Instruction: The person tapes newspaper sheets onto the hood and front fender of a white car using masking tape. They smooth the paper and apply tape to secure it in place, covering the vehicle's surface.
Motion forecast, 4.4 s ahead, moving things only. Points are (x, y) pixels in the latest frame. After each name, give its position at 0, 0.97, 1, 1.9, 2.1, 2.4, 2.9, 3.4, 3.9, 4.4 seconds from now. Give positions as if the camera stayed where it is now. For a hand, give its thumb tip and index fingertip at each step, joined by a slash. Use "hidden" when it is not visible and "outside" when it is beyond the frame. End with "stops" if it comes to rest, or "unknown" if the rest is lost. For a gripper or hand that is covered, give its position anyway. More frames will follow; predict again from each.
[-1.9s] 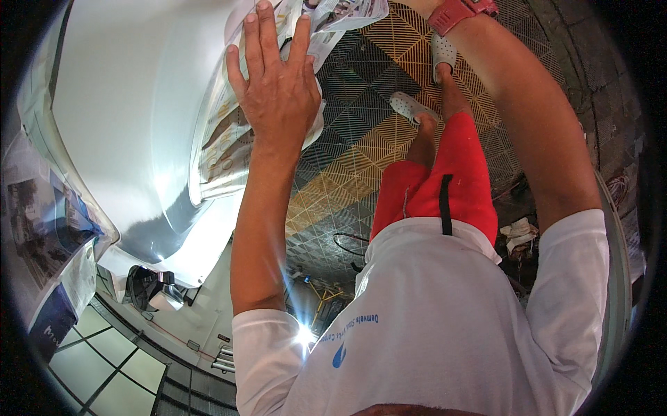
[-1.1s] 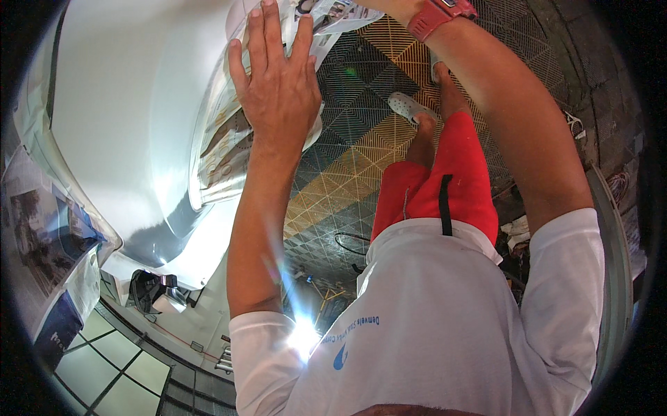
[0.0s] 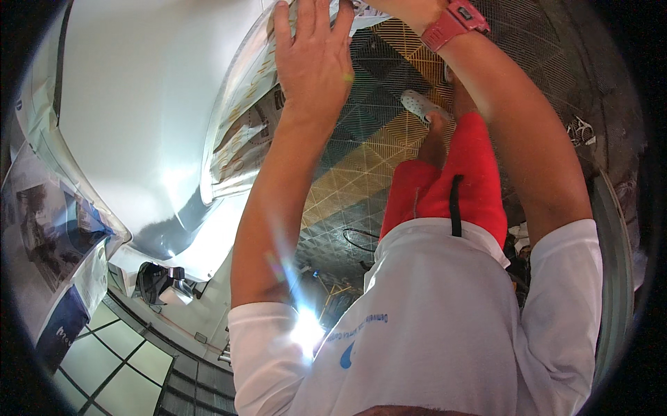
roll of masking tape: hidden (475, 115) (476, 115) (503, 98) (560, 124) (592, 157) hidden hidden hidden hidden
left hand: (341, 32)/outside (372, 25)/outside (367, 27)/outside (222, 175)/(224, 172) (225, 185)/(225, 182) (223, 178)/(224, 176) (223, 165)/(224, 161) (219, 164)/(221, 157) (213, 156)/(229, 170) (217, 126)/(232, 158)
right hand: outside (476, 91)/(470, 93) (480, 91)/(473, 93) (502, 70)/(496, 71) (555, 103)/(553, 104) (588, 127)/(586, 127) (580, 122)/(582, 117) (595, 137)/(598, 131) unknown

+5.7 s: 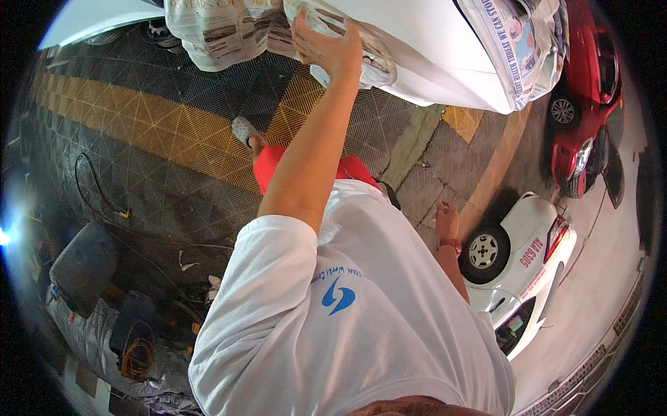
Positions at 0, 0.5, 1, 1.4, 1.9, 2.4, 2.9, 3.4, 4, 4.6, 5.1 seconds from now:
roll of masking tape: hidden hidden hidden hidden hidden hidden (403, 187) (369, 181) (329, 232) (351, 271) (513, 231)
newspaper sheet with blue Ford ad: hidden hidden hidden hidden hidden hidden hidden hidden outside outside (538, 202)
left hand: (348, 21)/(303, 14) (373, 43)/(325, 27) (387, 57)/(338, 38) (390, 67)/(348, 49) (396, 67)/(327, 43) (355, 45)/(297, 36) (246, 192)/(236, 173) (224, 117)/(218, 102) outside unknown
right hand: (439, 203)/(440, 202) (438, 214)/(439, 215) (440, 223)/(440, 225) (443, 228)/(442, 230) (437, 227)/(436, 228) (432, 210)/(432, 210) (402, 183)/(404, 182) (369, 178)/(387, 176) (324, 229)/(335, 231) (354, 266)/(356, 268) (509, 233)/(518, 227)

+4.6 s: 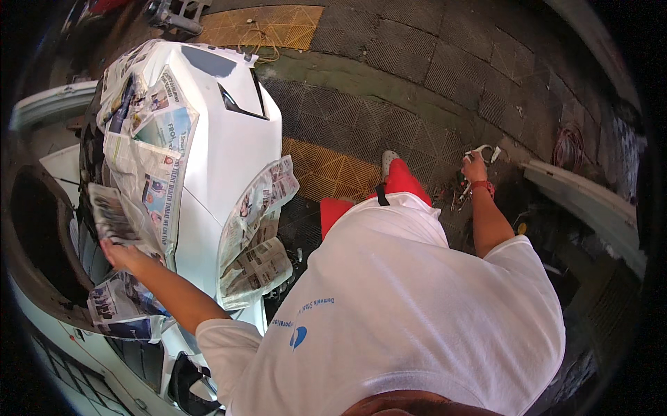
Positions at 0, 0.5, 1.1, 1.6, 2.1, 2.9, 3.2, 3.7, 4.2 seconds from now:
roll of masking tape: (468, 158) (252, 78) outside outside (235, 8) outside (186, 10) (173, 94) (230, 164)
newspaper sheet with blue Ford ad: (120, 218) (193, 98) (234, 49) (247, 20) (240, 43) (240, 3) (226, 31) (261, 160) (310, 216)
left hand: (102, 245)/(98, 247) (207, 116)/(154, 115) (193, 83)/(194, 89) (219, 54)/(219, 62) (209, 44)/(196, 70) (208, 10)/(197, 25) (260, 119)/(252, 129) (290, 247)/(291, 245) (349, 284)/(343, 281)
right hand: (460, 156)/(467, 148) (253, 92)/(246, 67) outside (266, 15)/outside (237, 21)/(233, 21) outside outside/(168, 5) (177, 95)/(171, 99) (233, 167)/(230, 171)

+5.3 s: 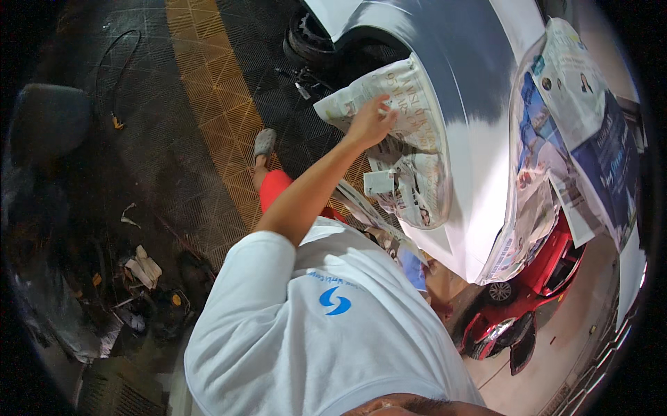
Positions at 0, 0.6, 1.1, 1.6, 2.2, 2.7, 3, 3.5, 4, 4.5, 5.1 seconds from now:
roll of masking tape: hidden hidden hidden hidden (413, 331) (438, 357) (481, 365) (510, 294) (529, 259) (547, 253) (570, 243)
newspaper sheet with blue Ford ad: (386, 229) (370, 231) (362, 225) (344, 252) (388, 306) (453, 346) (515, 317) (539, 191) (532, 184) (536, 269) (536, 269)
newspaper sheet with MVP 80 headline: hidden hidden hidden hidden hidden hidden hidden (551, 265) (543, 237) (571, 261) (548, 232)
left hand: (392, 110)/(382, 96) (408, 65)/(395, 70) (392, 72)/(402, 82) (373, 185)/(382, 163) (396, 273)/(400, 263) (450, 343)/(443, 334) (546, 284)/(541, 276) (526, 168)/(521, 161) (527, 199)/(515, 172) (540, 272)/(562, 254) (577, 241)/(591, 231)
right hand: (424, 264)/(426, 262) (384, 282)/(385, 281) (364, 284)/(367, 287) (358, 288)/(361, 292) (405, 329)/(406, 329) (429, 344)/(444, 348) (473, 352)/(488, 358) (508, 291)/(511, 289) (524, 249)/(531, 247) (572, 280)/(568, 271) (567, 234)/(568, 233)

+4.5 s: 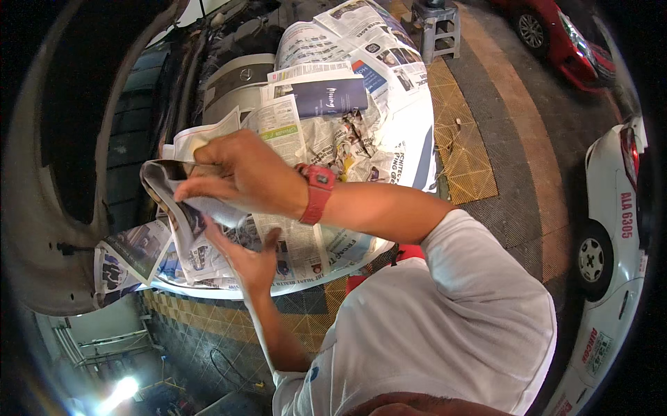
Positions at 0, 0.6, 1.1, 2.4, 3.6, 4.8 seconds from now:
roll of masking tape: (354, 59) (279, 39) (272, 107) (226, 192) hidden hidden
newspaper sheet with MVP 80 headline: (182, 203) (242, 173) (223, 189) (227, 199) (173, 43) (362, 6)
newspaper sheet with orange masthead: hidden (212, 103) (286, 143) (186, 292) stops
newspaper sheet with photo panels: hidden hidden hidden hidden (141, 140) (220, 189)
left hand: (265, 224)/(198, 218) (170, 189)/(141, 178) (168, 194)/(166, 200) (191, 197)/(218, 184) (165, 187)/(118, 221) (216, 207)/(203, 207)
right hand: (187, 184)/(210, 168) (253, 80)/(262, 65) (262, 168)/(252, 127) (228, 223)/(219, 191) unknown

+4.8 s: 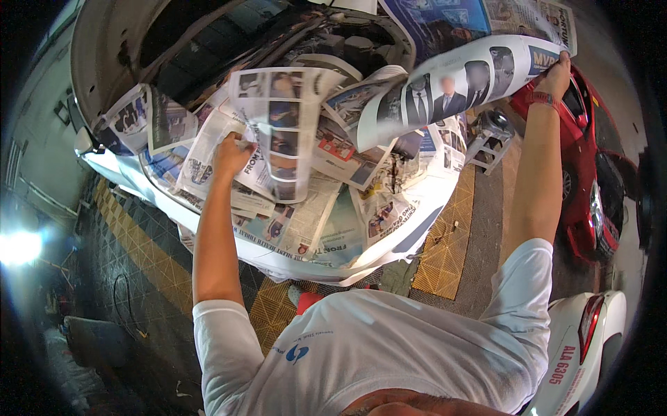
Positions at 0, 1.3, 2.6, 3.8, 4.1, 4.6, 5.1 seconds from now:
roll of masking tape: hidden (231, 395) (163, 263) (95, 285) (95, 284) (101, 264) (125, 247)
newspaper sheet with MVP 80 headline: (459, 88) (252, 370) (143, 354) (95, 301) (95, 296) (94, 285) (122, 293)
newspaper sheet with photo panels: (273, 133) hidden (318, 134) stops
left hand: (252, 146)/(240, 139) (275, 381)/(268, 370) (105, 359)/(101, 357) (93, 285)/(92, 274) (95, 286)/(95, 277) (109, 299)/(108, 296) (118, 333)/(121, 340)
right hand: (559, 51)/(552, 43) (272, 414)/(215, 385) (163, 283)/(167, 275) (99, 296)/(90, 272) (100, 297)/(91, 273) (100, 272)/(97, 259) (125, 269)/(121, 259)

